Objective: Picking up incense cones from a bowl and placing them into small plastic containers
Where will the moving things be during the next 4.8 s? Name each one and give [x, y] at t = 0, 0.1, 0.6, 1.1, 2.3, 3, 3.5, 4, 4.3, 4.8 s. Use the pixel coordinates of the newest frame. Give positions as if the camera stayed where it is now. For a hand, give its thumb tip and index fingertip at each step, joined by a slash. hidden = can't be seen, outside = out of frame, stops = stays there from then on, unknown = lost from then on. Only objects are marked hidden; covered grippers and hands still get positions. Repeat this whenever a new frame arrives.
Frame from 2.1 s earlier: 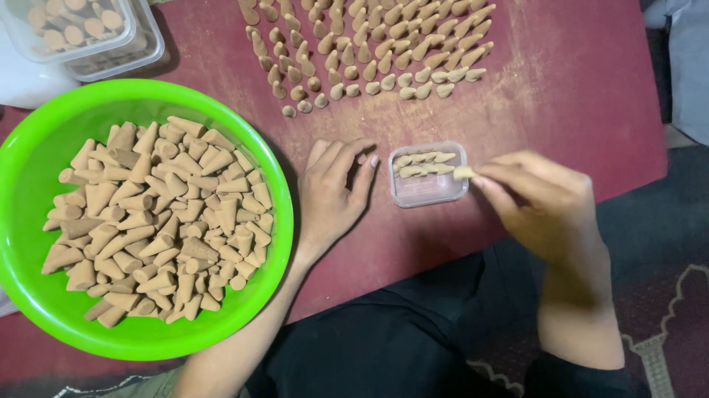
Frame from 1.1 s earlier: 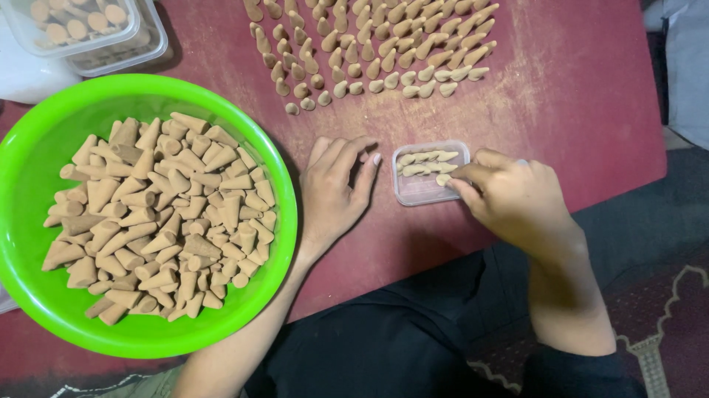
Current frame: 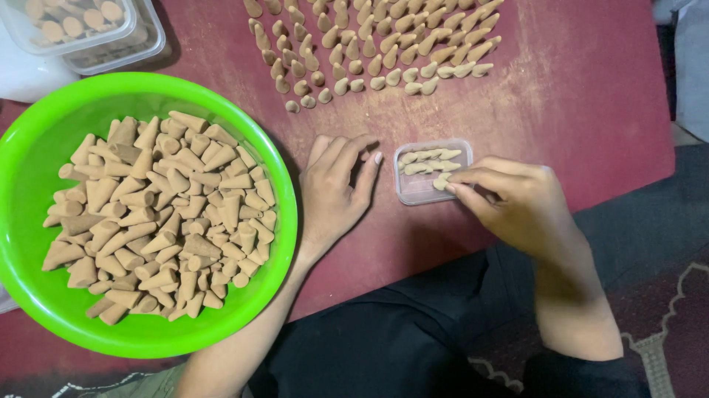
tan incense cone: [429, 86] [429, 86] [429, 86] [429, 86] [429, 183] stops
tan incense cone: [429, 70] [429, 70] [429, 70] [429, 70] [429, 70] [429, 70] [429, 70] [437, 86] [423, 177] [414, 188]
left hand: [379, 154]/[378, 140] [379, 154]/[377, 142] [378, 155]/[376, 141] [376, 155]/[375, 141] [374, 152]/[372, 140] [372, 153]/[371, 139] [365, 149]/[364, 139] [363, 148]/[363, 139] [366, 149]/[364, 139] [368, 151]/[367, 141]
right hand: [449, 183]/[444, 182] [452, 178]/[450, 177] [446, 183]/[450, 179] [461, 118]/[455, 108] [444, 189]/[443, 188] [448, 191]/[447, 196] [440, 86]/[440, 65] [437, 86]/[450, 78] [436, 181]/[437, 178] [424, 196]/[428, 195]

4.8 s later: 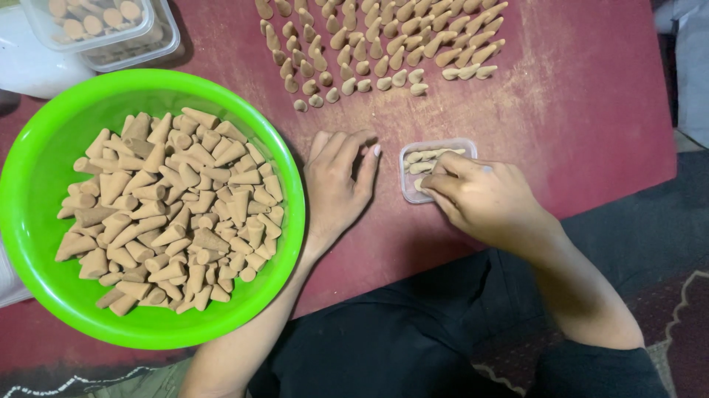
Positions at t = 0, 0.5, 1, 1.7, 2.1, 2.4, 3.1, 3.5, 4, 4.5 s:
tan incense cone: [468, 72] [468, 72] [465, 73] [490, 93] [432, 177] [415, 186] stops
tan incense cone: [486, 72] [486, 72] [486, 72] [486, 72] [486, 72] [486, 72] [486, 72] [486, 72] [486, 72] [479, 133]
right hand: [431, 193]/[435, 192] [446, 177]/[446, 174] [471, 74]/[471, 56] [494, 93]/[496, 88] [448, 195]/[445, 191] [431, 189]/[427, 188] [462, 161]/[454, 160] [489, 142]/[487, 135] [503, 77]/[514, 50] [488, 134]/[496, 133]

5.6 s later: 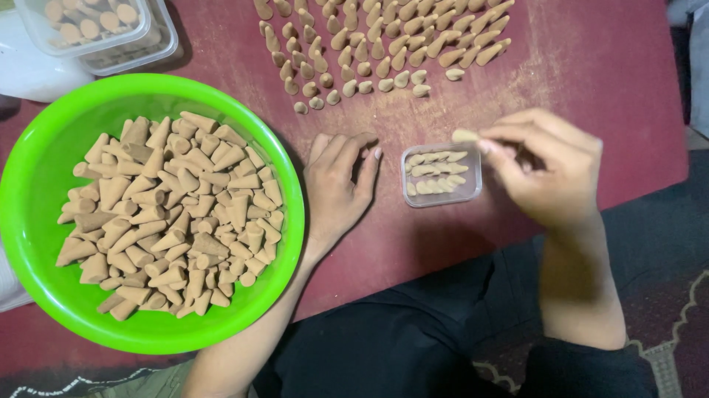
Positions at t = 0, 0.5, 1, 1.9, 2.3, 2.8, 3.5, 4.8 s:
tan incense cone: [465, 136] [477, 76] [482, 80] stops
tan incense cone: [455, 74] [455, 74] [444, 164] [416, 183] [417, 184] [422, 189] [413, 179] [462, 155]
right hand: [478, 138]/[483, 135] [472, 80]/[478, 65] [448, 170]/[460, 160] [420, 184]/[420, 182] [423, 186]/[421, 184] [425, 184]/[420, 178] [413, 182]/[410, 175] [469, 160]/[465, 157]

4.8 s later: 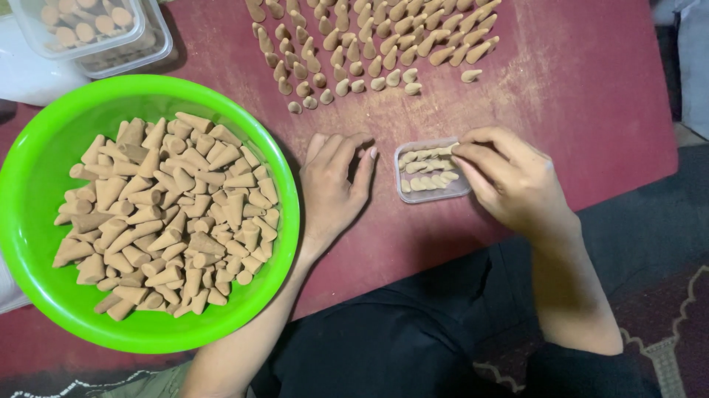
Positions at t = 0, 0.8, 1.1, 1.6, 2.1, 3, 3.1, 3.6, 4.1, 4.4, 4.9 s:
tan incense cone: [471, 75] [471, 75] [471, 75] [471, 75] [471, 75] [483, 78] [483, 80] [459, 131] [444, 145] [442, 146] [437, 150]
right hand: [459, 154]/[454, 151] [462, 147]/[467, 148] [458, 154]/[455, 154] [468, 152]/[455, 154] [485, 125]/[477, 118] [481, 81]/[484, 73] [481, 82]/[484, 74] [458, 136]/[468, 125] [448, 144]/[450, 149] [446, 148]/[445, 152] [444, 153]/[442, 155]

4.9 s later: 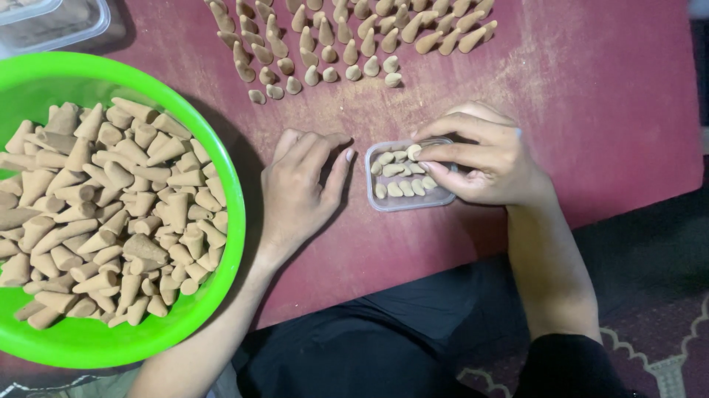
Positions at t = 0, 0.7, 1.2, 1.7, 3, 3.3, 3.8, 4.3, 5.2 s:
tan incense cone: [393, 80] [393, 80] [394, 78] [434, 106] [406, 153] [402, 151] stops
left hand: [349, 149]/[348, 143] [353, 135]/[357, 121] [400, 90]/[397, 63] [435, 116]/[441, 105] [334, 139]/[335, 125] [330, 136]/[331, 125] [329, 136]/[330, 125] [327, 136]/[328, 124] [302, 123]/[293, 103]
right hand: [420, 157]/[417, 159] [462, 108]/[452, 106] [489, 85]/[480, 83] [461, 119]/[458, 100] [411, 158]/[413, 164] [409, 157]/[406, 162] [408, 162]/[401, 162] [409, 162]/[400, 161] [446, 133]/[441, 125]

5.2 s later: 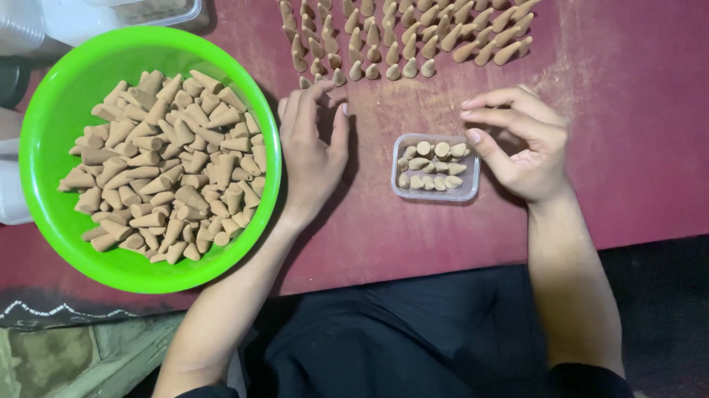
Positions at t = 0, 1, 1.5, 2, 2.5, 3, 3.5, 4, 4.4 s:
tan incense cone: [338, 77] [418, 152] [404, 147] [400, 146] [398, 153] stops
tan incense cone: [372, 72] [372, 72] [372, 72] [372, 72] [372, 72] [372, 72] [368, 73] [373, 120] [388, 174]
left hand: [339, 106]/[333, 85] [403, 166]/[402, 148] [354, 152]/[355, 137] [351, 149]/[348, 132] [353, 149]/[352, 134] [347, 146]/[347, 134] [339, 141]/[341, 133] [352, 149]/[340, 114] [378, 183]/[381, 162]
right hand: [466, 126]/[463, 118] [423, 156]/[426, 143] [406, 151]/[399, 146] [396, 152]/[394, 150] [402, 158]/[397, 153] [412, 110]/[404, 101] [364, 80]/[363, 62] [383, 121]/[375, 111] [381, 177]/[375, 165]

